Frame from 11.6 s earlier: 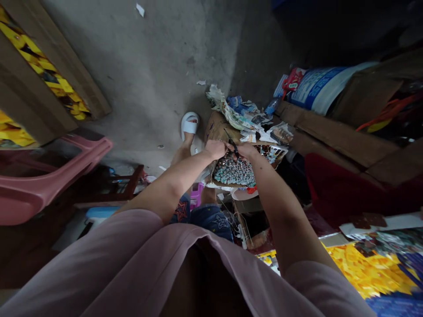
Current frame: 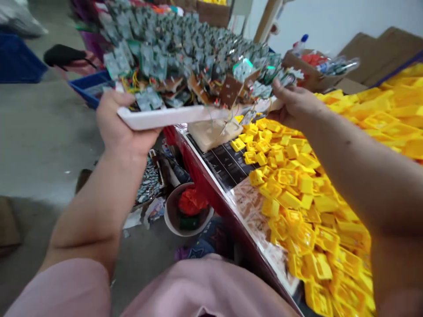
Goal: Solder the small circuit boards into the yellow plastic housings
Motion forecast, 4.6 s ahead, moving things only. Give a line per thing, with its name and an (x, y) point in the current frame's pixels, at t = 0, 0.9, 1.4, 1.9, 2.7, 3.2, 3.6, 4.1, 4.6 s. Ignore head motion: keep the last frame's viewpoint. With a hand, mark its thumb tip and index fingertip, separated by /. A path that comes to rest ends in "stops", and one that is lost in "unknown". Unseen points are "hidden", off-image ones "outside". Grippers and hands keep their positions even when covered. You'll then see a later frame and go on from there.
white tray of circuit boards: (195, 70) (216, 134) (201, 125) (201, 111) (190, 111) (192, 121) (196, 130) (199, 119) (206, 122)
left hand: (135, 95)/(137, 84) (198, 178)/(199, 166) (177, 162)/(177, 150) (164, 124)/(164, 116) (146, 121)/(147, 113) (163, 153)/(163, 134) (200, 189)/(196, 175) (201, 187)/(201, 177) (287, 280)/(288, 262)
right hand: (272, 83)/(263, 90) (264, 143)/(272, 141) (249, 148)/(255, 144) (247, 175)/(240, 173) unknown

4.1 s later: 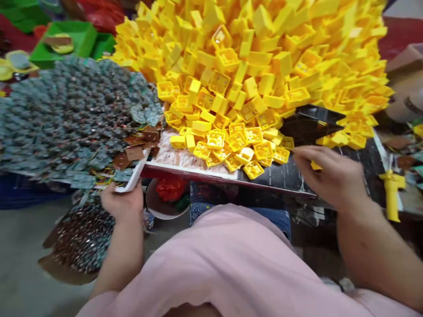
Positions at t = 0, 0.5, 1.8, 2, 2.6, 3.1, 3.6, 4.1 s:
white tray of circuit boards: (78, 123) (97, 124) stops
yellow soldering gun: (392, 187) (392, 187) (392, 187) (392, 187) (384, 183) (379, 181) (379, 196) outside
left hand: (118, 180)/(113, 173) (228, 177)/(224, 166) (219, 146)/(214, 135) (225, 159)/(228, 145) (226, 163)/(235, 159) (231, 165)/(241, 161) (312, 200)/(316, 197) (402, 191)/outside
right hand: (294, 158)/(285, 150) (246, 182)/(251, 152) (290, 189)/(293, 175) (309, 173)/(321, 157) (350, 95)/(390, 67) (370, 194)/(371, 197) (366, 214)/(353, 207) (301, 231)/(298, 218)

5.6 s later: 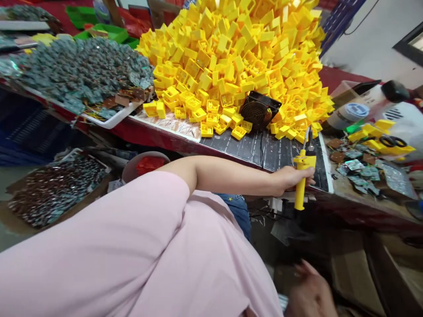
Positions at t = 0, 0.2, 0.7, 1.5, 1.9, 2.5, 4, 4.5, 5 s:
yellow soldering gun: (304, 166) (321, 166) (326, 131) (244, 124) (237, 128) (222, 125) (310, 158) (353, 184) (330, 157)
yellow plastic housing: (207, 130) (207, 130) (207, 130) (213, 140) (214, 143) hidden (220, 137) stops
yellow plastic housing: (239, 133) (239, 133) (239, 133) (237, 134) (229, 144) (215, 141) (232, 142) stops
left hand: (316, 171)/(315, 178) (337, 169)/(333, 181) (277, 160)/(291, 153) (218, 145)/(215, 140) (213, 146)/(216, 138) (167, 119)/(160, 105) unknown
right hand: (295, 263)/(291, 251) (277, 220)/(280, 203) (353, 157)/(354, 119) (239, 141)/(234, 139) (227, 151)/(226, 138) (216, 147)/(214, 134) (275, 158)/(270, 151) (292, 168)/(330, 155) (266, 183)/(265, 173)

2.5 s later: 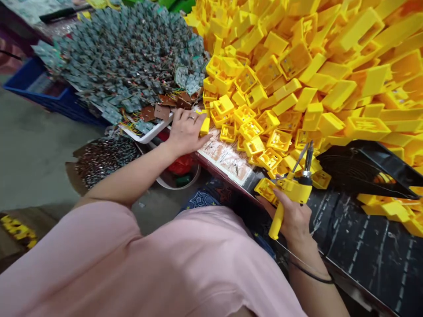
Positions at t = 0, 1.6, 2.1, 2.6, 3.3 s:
yellow soldering gun: (293, 192) outside outside outside outside
yellow plastic housing: (266, 189) (295, 210) stops
right hand: (264, 195)/(270, 187) (377, 296)/(366, 268) outside (337, 314)/(335, 283) (389, 290)/(403, 289)

